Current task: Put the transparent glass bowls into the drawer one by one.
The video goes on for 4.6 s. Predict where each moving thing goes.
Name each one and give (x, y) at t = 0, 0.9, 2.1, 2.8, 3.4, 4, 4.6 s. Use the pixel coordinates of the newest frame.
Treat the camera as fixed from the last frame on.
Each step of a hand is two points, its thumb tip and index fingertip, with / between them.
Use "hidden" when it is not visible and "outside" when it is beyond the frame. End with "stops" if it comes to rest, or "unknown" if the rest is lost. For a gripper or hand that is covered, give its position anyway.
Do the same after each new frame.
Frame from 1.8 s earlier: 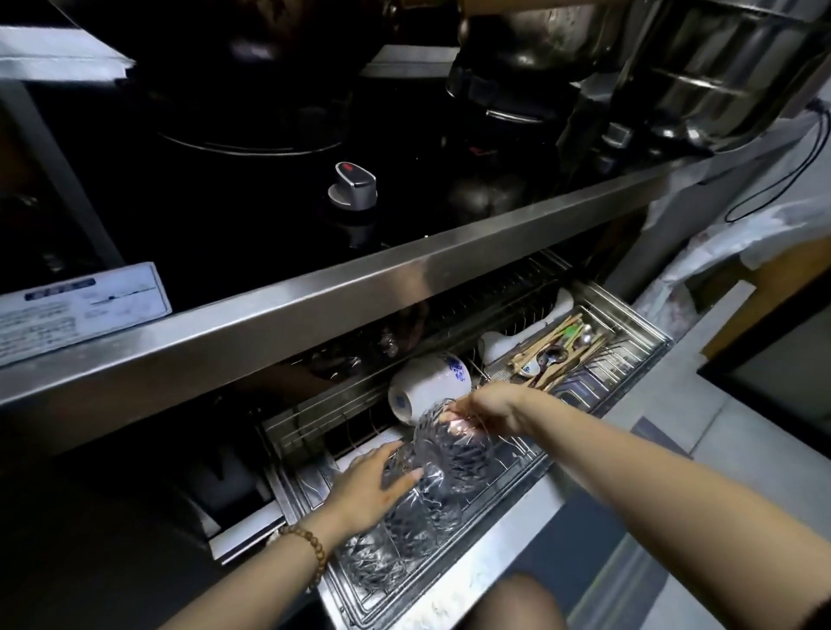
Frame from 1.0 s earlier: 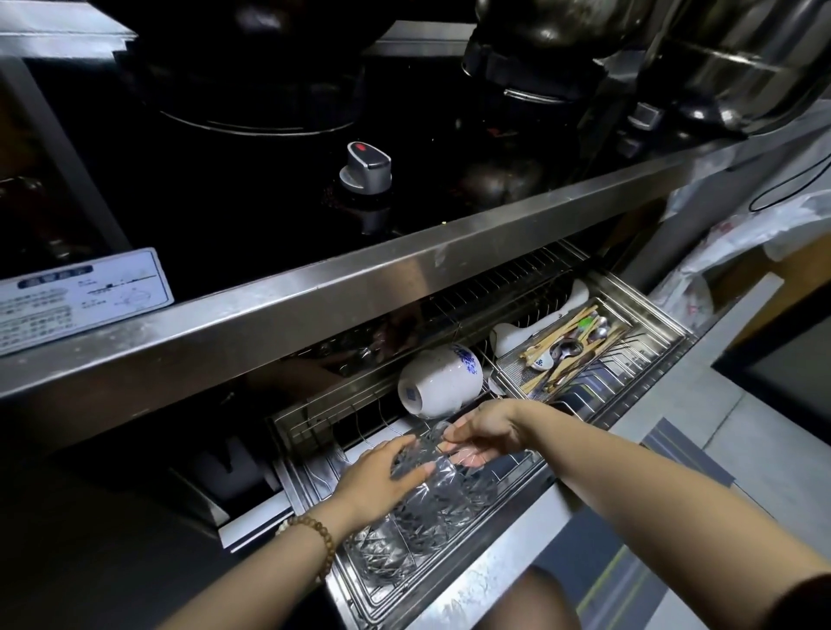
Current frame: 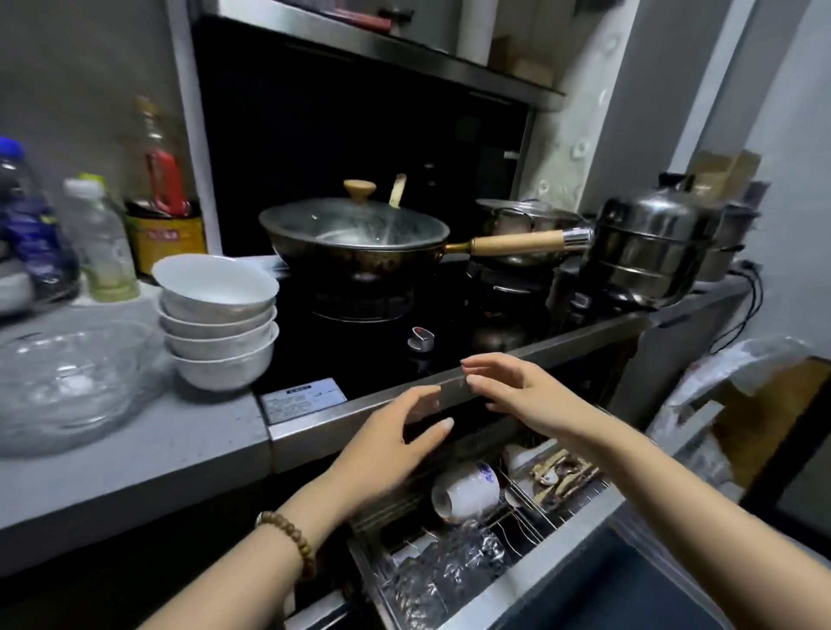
cut-pattern glass bowl: (73, 379) (73, 379) (57, 253) (494, 402) (512, 474) (511, 521) (499, 552)
left hand: (451, 422)/(447, 386) outside outside/(9, 223) (486, 393)/(469, 380) (501, 457)/(493, 465) (495, 545)/(467, 506) (495, 544)/(470, 507)
right hand: (465, 379)/(454, 363) (20, 361)/(23, 335) (40, 208)/(4, 210) (515, 389)/(490, 384) (515, 452)/(506, 448) (504, 492)/(510, 498) (492, 523)/(492, 527)

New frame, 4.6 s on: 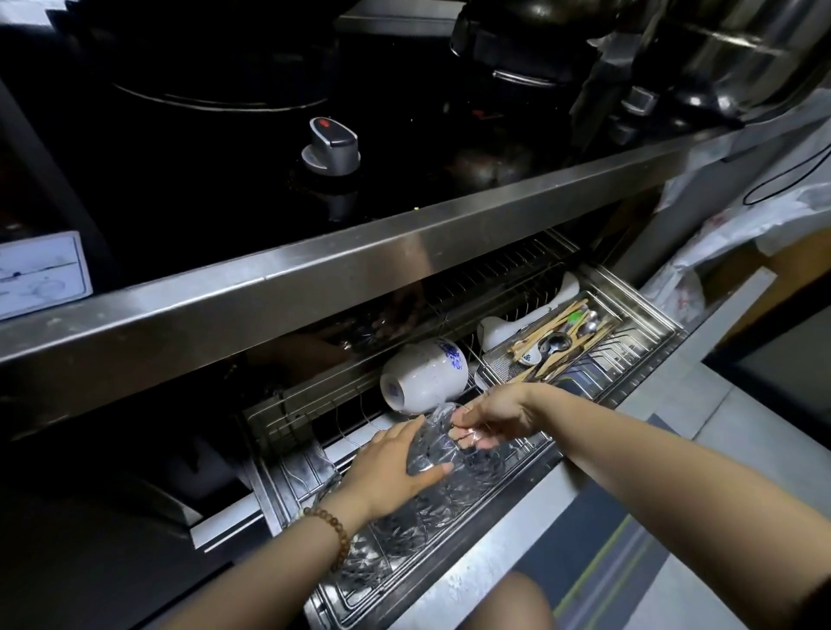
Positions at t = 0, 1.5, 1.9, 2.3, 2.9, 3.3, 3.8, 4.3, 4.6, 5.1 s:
clear embossed glass bowl: hidden hidden hidden hidden hidden hidden (438, 431) (543, 385) (525, 380) (511, 403)

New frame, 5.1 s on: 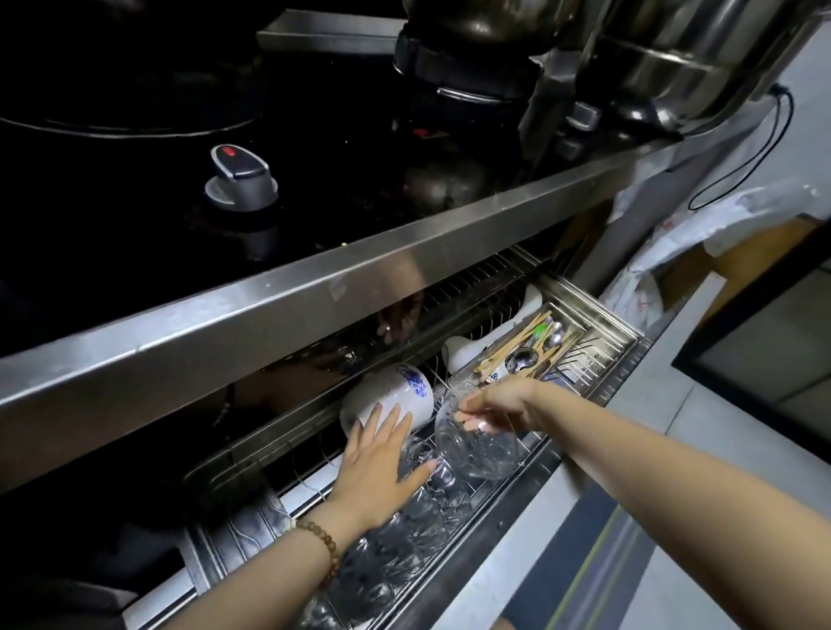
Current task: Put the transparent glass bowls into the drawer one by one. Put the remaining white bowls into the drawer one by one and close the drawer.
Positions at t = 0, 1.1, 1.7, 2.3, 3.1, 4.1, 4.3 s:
clear embossed glass bowl: (478, 433) (472, 439) (457, 476) stops
left hand: (436, 458)/(411, 405) (432, 459)/(408, 412) (451, 461)/(439, 366) unknown
right hand: (463, 407)/(467, 421) (451, 423)/(450, 434) (514, 403)/(485, 331) unknown

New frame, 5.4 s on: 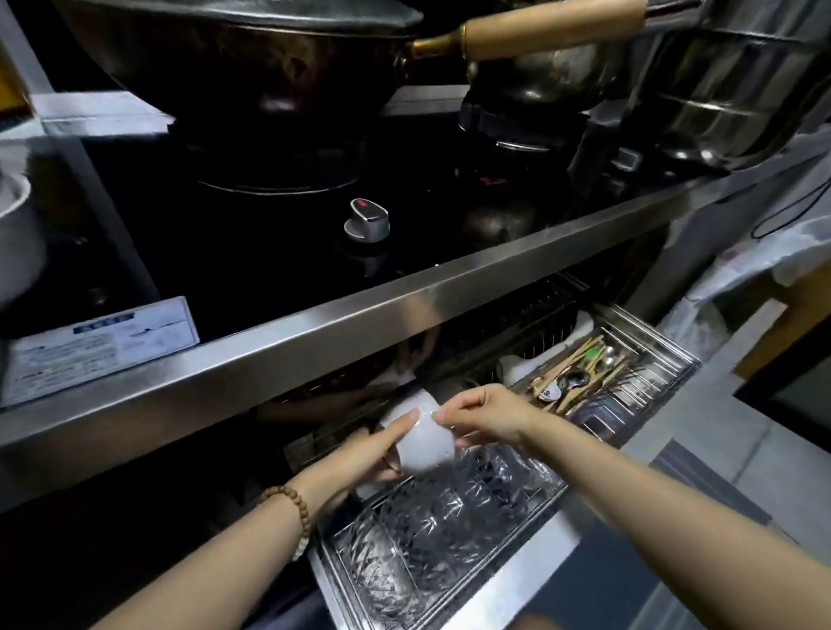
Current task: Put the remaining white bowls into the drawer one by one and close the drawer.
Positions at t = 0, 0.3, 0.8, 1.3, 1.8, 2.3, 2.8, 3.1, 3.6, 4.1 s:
left hand: (429, 411)/(416, 444) (422, 412)/(409, 433) (411, 418)/(391, 423) (418, 420)/(400, 432) (424, 417)/(395, 430) (424, 424)/(404, 421) (370, 407)/(353, 331) outside outside outside
right hand: (436, 419)/(434, 420) (427, 424)/(432, 424) (427, 426)/(432, 426) (435, 430)/(439, 429) (440, 430)/(444, 427) (468, 414)/(470, 411) (458, 327)/(442, 305) (133, 217)/(160, 137) outside outside

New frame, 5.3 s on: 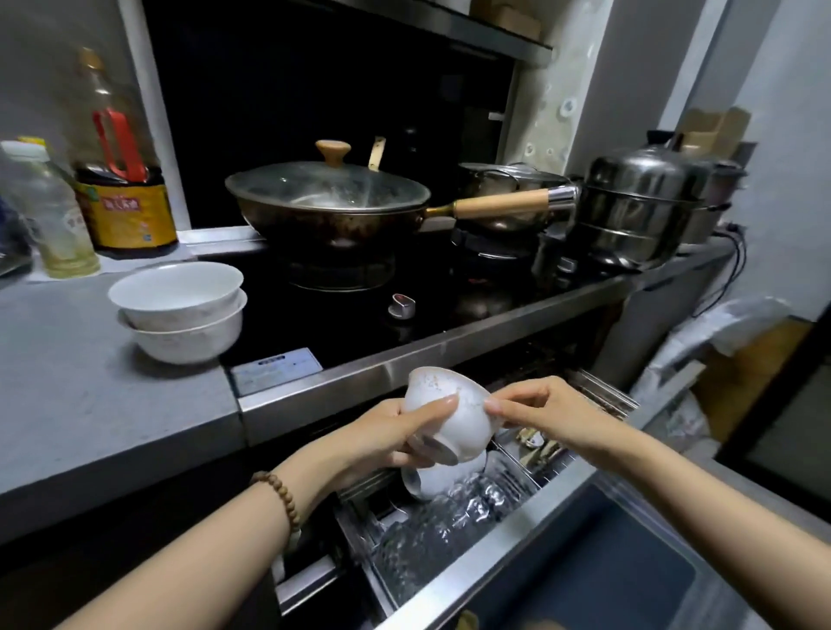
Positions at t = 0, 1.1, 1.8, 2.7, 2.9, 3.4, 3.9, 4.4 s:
white ceramic bowl: (451, 414) (409, 484) (417, 494) (421, 480) (413, 478) stops
left hand: (462, 403)/(459, 419) (412, 449)/(412, 469) (427, 459)/(396, 469) (430, 474)/(412, 464) (438, 452)/(425, 430) (330, 299)/(321, 251) (167, 298)/(131, 247) (188, 312)/(134, 262)
right hand: (485, 409)/(473, 411) (426, 461)/(430, 463) (430, 474)/(438, 476) (465, 450)/(467, 444) (491, 427)/(491, 411) (373, 332)/(374, 296) (212, 300)/(226, 267) (201, 311)/(232, 262)

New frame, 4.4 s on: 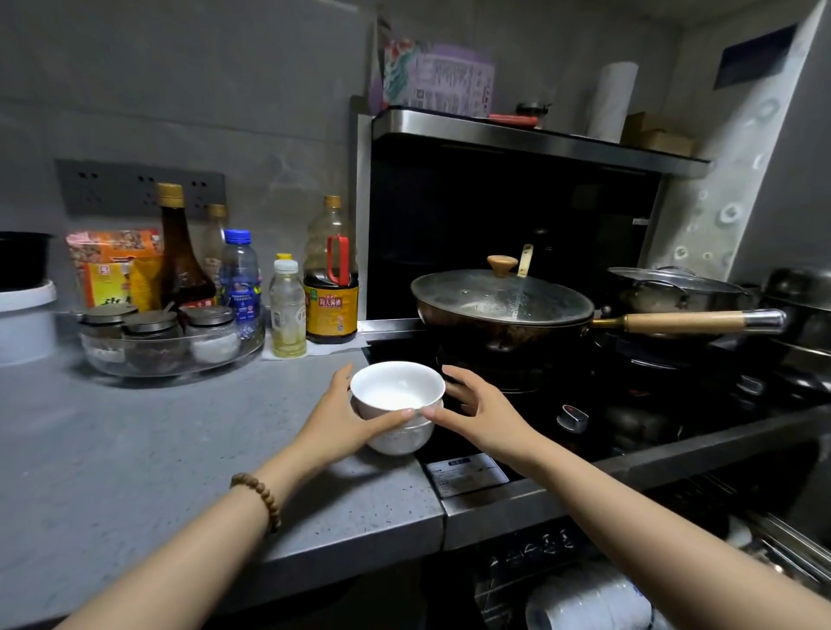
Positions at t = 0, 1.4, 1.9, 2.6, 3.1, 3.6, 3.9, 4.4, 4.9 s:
white ceramic bowl: (397, 394) (631, 587) (586, 629) (544, 611) (540, 628) outside (538, 629) (548, 620) outside
left hand: (410, 413)/(366, 362) (644, 559)/(613, 545) (601, 589)/(583, 603) (538, 560)/(550, 585) (552, 580)/(549, 618) (564, 595)/outside (557, 615)/(518, 609) (563, 614)/(535, 610) (593, 584)/(565, 544)
right hand: (422, 413)/(437, 368) (689, 609)/(660, 610) outside/(606, 629) (556, 598)/(551, 596) (555, 618)/(548, 618) outside outside (585, 619)/(589, 624) (656, 571)/(641, 553)

